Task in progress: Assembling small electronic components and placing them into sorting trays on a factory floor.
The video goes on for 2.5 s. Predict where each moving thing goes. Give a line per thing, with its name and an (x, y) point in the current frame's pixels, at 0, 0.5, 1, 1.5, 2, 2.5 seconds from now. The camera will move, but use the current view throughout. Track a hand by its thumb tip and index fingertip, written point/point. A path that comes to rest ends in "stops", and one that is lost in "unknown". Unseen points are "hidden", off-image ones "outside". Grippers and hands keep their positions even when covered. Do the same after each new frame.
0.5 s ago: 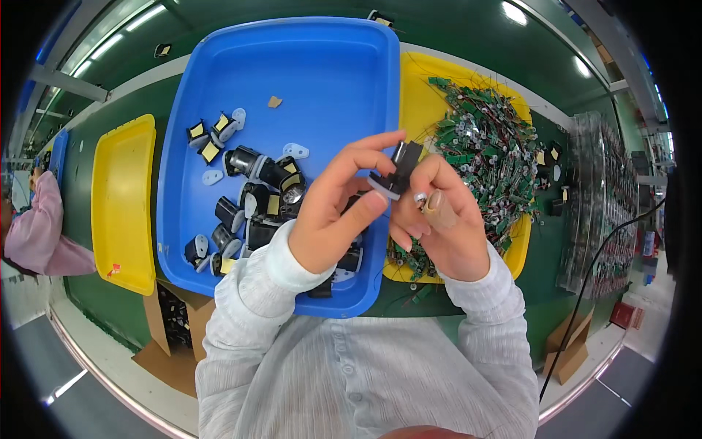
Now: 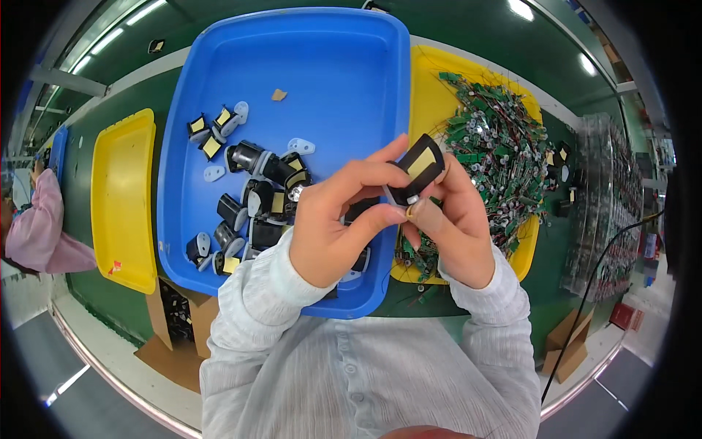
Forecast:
black plastic housing with yellow pad and grey cap: (417, 169) (406, 170) (409, 187) (402, 163) (390, 184) (402, 201)
small green circuit board with wires and round sensor: (415, 204) (416, 203) (415, 197) (415, 190) (414, 213) (431, 201)
left hand: (395, 211)/(399, 177) (394, 213)/(399, 182) (395, 229)/(399, 200) (390, 208)/(383, 169) (401, 222)/(383, 184) (387, 205)/(392, 159)
right hand: (413, 202)/(425, 193) (413, 205)/(430, 194) (411, 218)/(421, 193) (413, 202)/(430, 179) (429, 220)/(423, 199) (446, 208)/(443, 190)

